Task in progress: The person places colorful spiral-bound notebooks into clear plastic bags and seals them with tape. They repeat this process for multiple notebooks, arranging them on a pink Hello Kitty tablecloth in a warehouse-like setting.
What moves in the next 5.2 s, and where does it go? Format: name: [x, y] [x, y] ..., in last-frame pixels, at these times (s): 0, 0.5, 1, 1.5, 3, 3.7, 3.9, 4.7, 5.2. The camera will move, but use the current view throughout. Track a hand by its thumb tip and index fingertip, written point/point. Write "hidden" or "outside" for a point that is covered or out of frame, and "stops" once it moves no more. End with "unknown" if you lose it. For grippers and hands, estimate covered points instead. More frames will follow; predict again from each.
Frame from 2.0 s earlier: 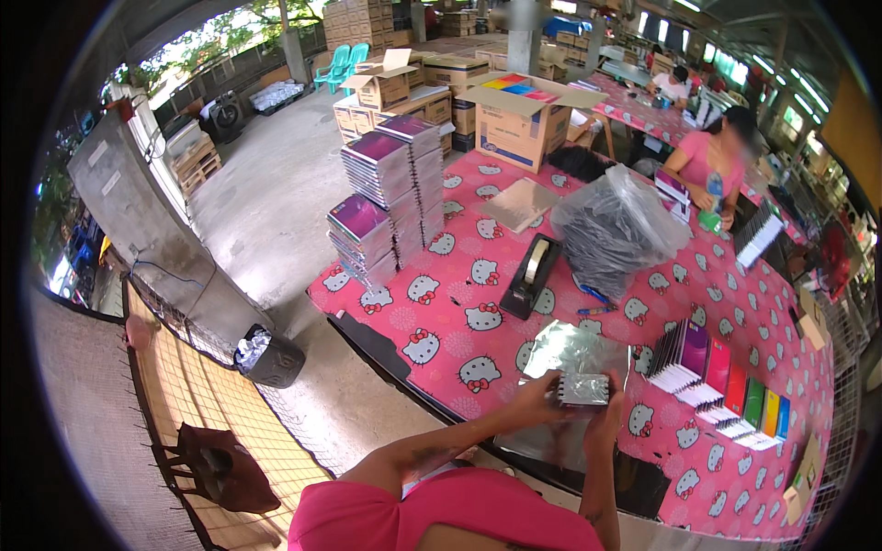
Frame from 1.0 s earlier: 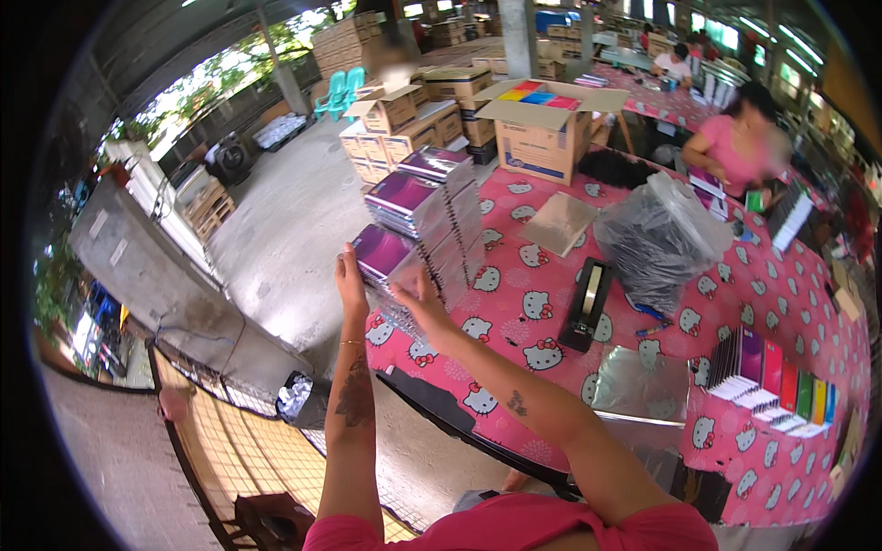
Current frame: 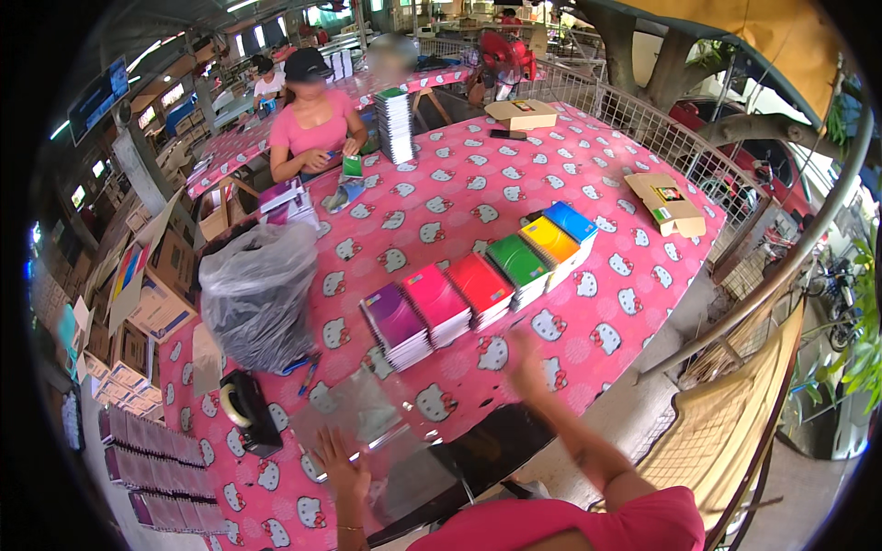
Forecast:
stack of colorful spiral notebooks: hidden hidden [517, 391] [521, 386] [527, 386] [527, 386] [527, 386] [499, 384] [487, 394]
left hand: [372, 448]/[346, 429] [562, 259]/[564, 242] [512, 353]/[503, 339] [501, 339]/[476, 345] [439, 329]/[443, 308] [408, 341]/[400, 317] [398, 349]/[393, 328] [485, 394]/[468, 384] [475, 401]/[454, 385]
right hand: [503, 360]/[509, 330] [632, 261]/[634, 248] [536, 336]/[523, 328] [533, 361]/[524, 355] [544, 297]/[537, 278] [506, 303]/[496, 288] [520, 353]/[509, 339] [509, 378]/[512, 375] [508, 385]/[512, 378]

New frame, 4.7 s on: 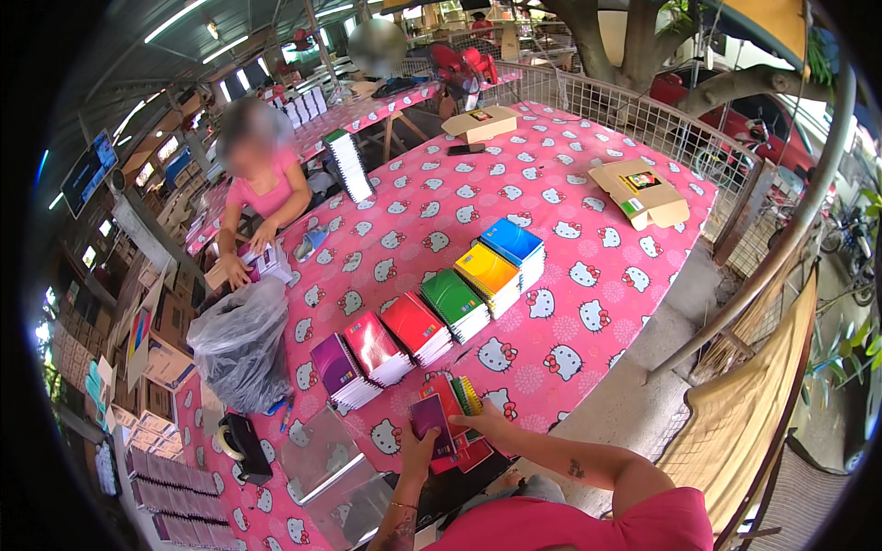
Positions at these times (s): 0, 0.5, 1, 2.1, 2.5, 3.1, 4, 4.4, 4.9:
stack of colorful spiral notebooks: [446, 419] [438, 428] [447, 423] [477, 424] [488, 423] [486, 427] [482, 441] [462, 435] [458, 438]
left hand: [437, 428]/[424, 418] [427, 436]/[411, 420] [443, 432]/[409, 411] [449, 432]/[432, 419] [451, 435]/[439, 423] [435, 435]/[424, 427] [480, 471]/[458, 442] [453, 447]/[430, 432] [446, 453]/[437, 430]
right hand: [449, 415]/[465, 408] [458, 418]/[470, 409] [463, 423]/[487, 403] [494, 426]/[496, 403] [515, 419]/[505, 410] [516, 424]/[507, 421] [512, 451]/[484, 421] [479, 440]/[488, 407] [462, 433]/[466, 413]

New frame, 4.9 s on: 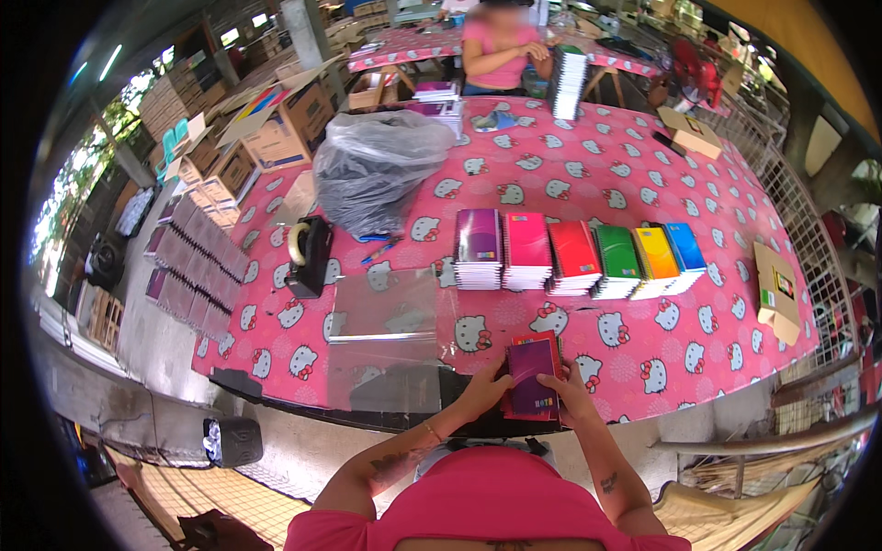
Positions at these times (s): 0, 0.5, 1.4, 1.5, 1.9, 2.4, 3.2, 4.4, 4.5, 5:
stack of colorful spiral notebooks: [532, 377] [381, 375] [355, 360] [351, 357] [360, 359] [373, 333] [364, 329] stops
left hand: [513, 383]/[518, 358] [405, 399]/[391, 355] [386, 384]/[375, 339] [379, 378]/[360, 324] [396, 384]/[381, 331] [372, 316]/[365, 336] [341, 325]/[356, 335] [358, 402]/[360, 394] [359, 398]/[360, 391] [355, 389]/[357, 383]
right hand: [543, 376]/[551, 359] [442, 358]/[447, 329] [380, 385]/[402, 338] [386, 382]/[405, 337] [383, 382]/[398, 336] [422, 379]/[432, 326] [418, 347]/[424, 338] [417, 402]/[414, 394] [416, 401]/[416, 393] [417, 395]/[416, 388]

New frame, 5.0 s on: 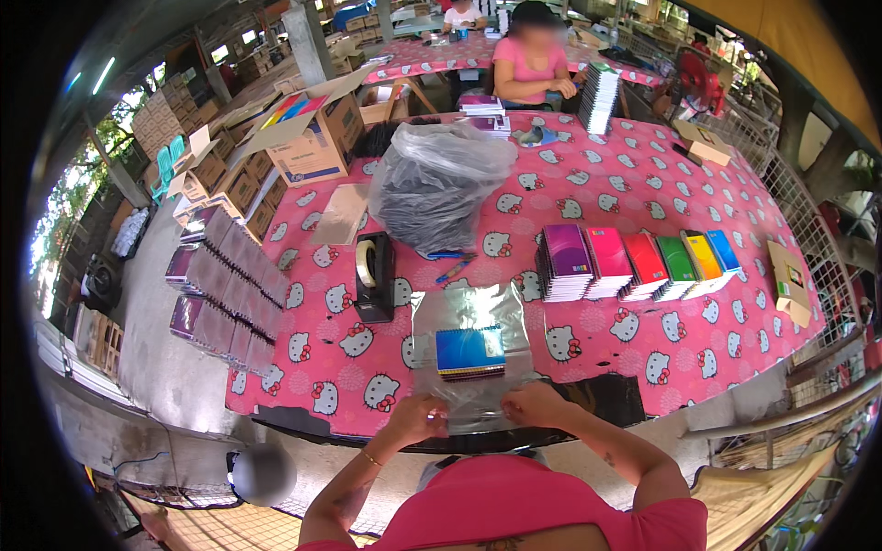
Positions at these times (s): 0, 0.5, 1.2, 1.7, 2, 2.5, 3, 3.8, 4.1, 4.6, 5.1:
clear plastic wrapping sheet: [471, 357] [469, 343] [472, 331] [472, 335] [469, 337] [471, 335] [468, 342] [468, 347] stops
left hand: [440, 414]/[444, 407] [421, 352]/[423, 350] [462, 303]/[462, 293] [468, 308]/[467, 300] [462, 310]/[470, 289] [461, 301]/[461, 290] [466, 356]/[469, 343] [459, 338]/[454, 331] [456, 374]/[449, 355] [363, 301]/[366, 302] [409, 338]/[409, 337]
right hand: [508, 409]/[505, 403] [462, 394]/[459, 368] [464, 391]/[459, 366] [467, 391]/[459, 365] [465, 390]/[457, 362] [465, 392]/[458, 365] [459, 395]/[456, 368] [489, 370]/[483, 352] [490, 373]/[484, 356] stops

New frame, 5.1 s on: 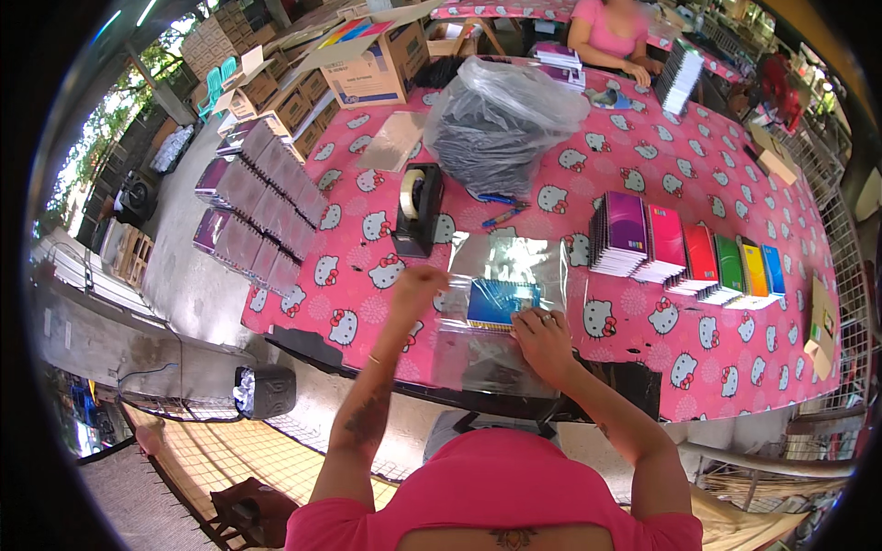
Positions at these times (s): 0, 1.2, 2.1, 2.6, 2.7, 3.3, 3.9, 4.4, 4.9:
clear plastic wrapping sheet: [503, 303] [502, 294] [502, 297] [507, 291] [504, 294] [501, 282] [509, 305] [498, 286] [499, 293]
left hand: [444, 279]/[444, 278] [453, 289]/[452, 268] [449, 283]/[455, 273] [479, 282]/[487, 274] [490, 279]/[499, 270] [489, 282]/[490, 256] [495, 309]/[498, 286] [496, 274]/[485, 258] [404, 226]/[404, 230]
right hand: [518, 335]/[518, 319] [532, 285]/[522, 257] [480, 317]/[485, 290] [532, 298]/[548, 257] [519, 321]/[519, 283] [515, 264]/[511, 244] [512, 305]/[510, 287] [510, 285]/[514, 252] [509, 284]/[515, 258]

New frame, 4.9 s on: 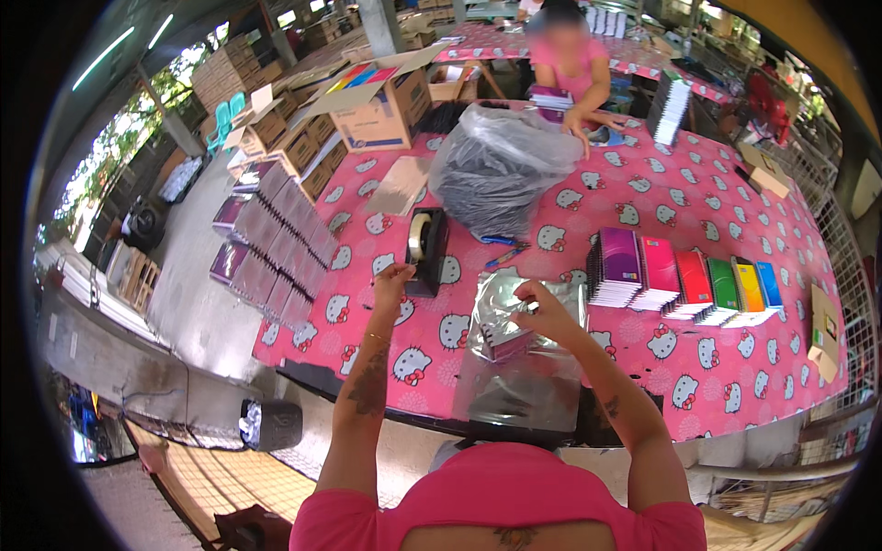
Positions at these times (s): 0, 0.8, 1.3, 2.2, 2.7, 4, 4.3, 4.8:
stack of colorful spiral notebooks: [503, 335] [502, 336] [502, 355] [514, 343] [510, 340] [503, 355] [497, 353] [514, 354]
clear plastic wrapping sheet: [503, 328] [503, 331] [502, 355] [514, 341] [511, 337] [503, 352] [498, 350] [515, 351]
left hand: [412, 267]/[412, 270] [495, 310]/[494, 316] [520, 335]/[504, 301] [425, 283]/[423, 269] [503, 332]/[493, 318] [455, 322]/[460, 315] [474, 337]/[485, 329] [508, 336]/[518, 330]
right hand: [512, 319]/[517, 295] [509, 318]/[514, 294] [510, 362]/[500, 360] [520, 356]/[546, 297] [512, 340]/[523, 321] [483, 357]/[492, 337] [481, 365]/[489, 337] [513, 387]/[506, 352]

